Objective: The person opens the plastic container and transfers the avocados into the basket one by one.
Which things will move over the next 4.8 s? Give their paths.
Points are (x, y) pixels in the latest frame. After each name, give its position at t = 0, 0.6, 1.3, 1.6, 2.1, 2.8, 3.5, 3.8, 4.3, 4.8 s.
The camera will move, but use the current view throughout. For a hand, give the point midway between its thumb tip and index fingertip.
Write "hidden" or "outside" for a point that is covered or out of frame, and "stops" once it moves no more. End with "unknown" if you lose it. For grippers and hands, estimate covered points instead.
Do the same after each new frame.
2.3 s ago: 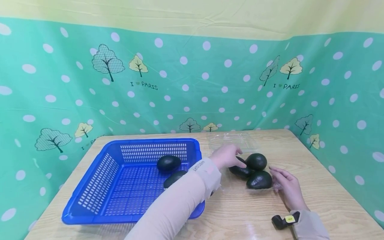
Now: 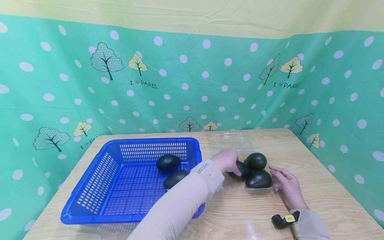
dark green avocado: (240, 169) (241, 169) (241, 169) (242, 170) (242, 168) (243, 165) (249, 160) (254, 158) (258, 152) (248, 145)
left hand: (238, 170) (237, 172) (238, 174) (238, 174) (240, 173) (243, 169) (251, 161) (254, 157) (256, 150) (246, 144)

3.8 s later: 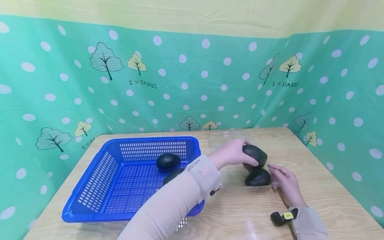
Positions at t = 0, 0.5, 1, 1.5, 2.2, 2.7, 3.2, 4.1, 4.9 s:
dark green avocado: (254, 156) (257, 149) (248, 142) (235, 139) (223, 136) (212, 139) (202, 141) (189, 145) (175, 149)
left hand: (253, 155) (255, 148) (245, 142) (234, 136) (222, 134) (210, 134) (201, 137) (187, 141) (173, 144)

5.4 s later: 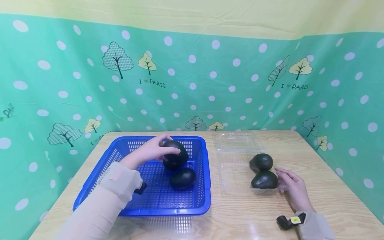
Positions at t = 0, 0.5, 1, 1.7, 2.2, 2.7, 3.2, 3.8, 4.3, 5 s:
dark green avocado: (174, 151) (169, 156) (166, 160) (165, 164) (165, 166) (165, 169) (164, 171) (163, 173) stops
left hand: (173, 148) (168, 152) (164, 156) (163, 161) (162, 164) (162, 168) (162, 170) (161, 172) stops

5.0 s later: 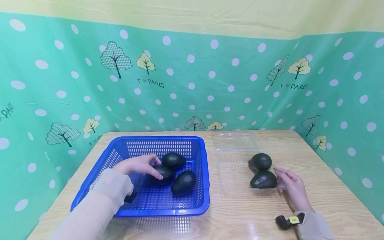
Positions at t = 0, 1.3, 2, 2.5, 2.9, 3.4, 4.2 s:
left hand: (158, 173) (167, 154) (174, 142) (178, 136) (180, 132) (186, 128) (196, 128)

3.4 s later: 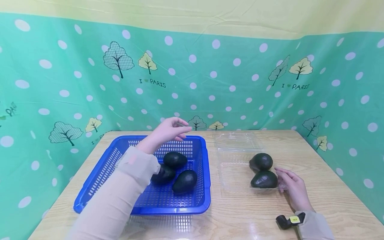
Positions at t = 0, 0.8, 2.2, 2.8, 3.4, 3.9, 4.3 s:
left hand: (187, 127) (197, 128) (218, 133) (223, 137) (235, 139) (239, 142) (244, 145)

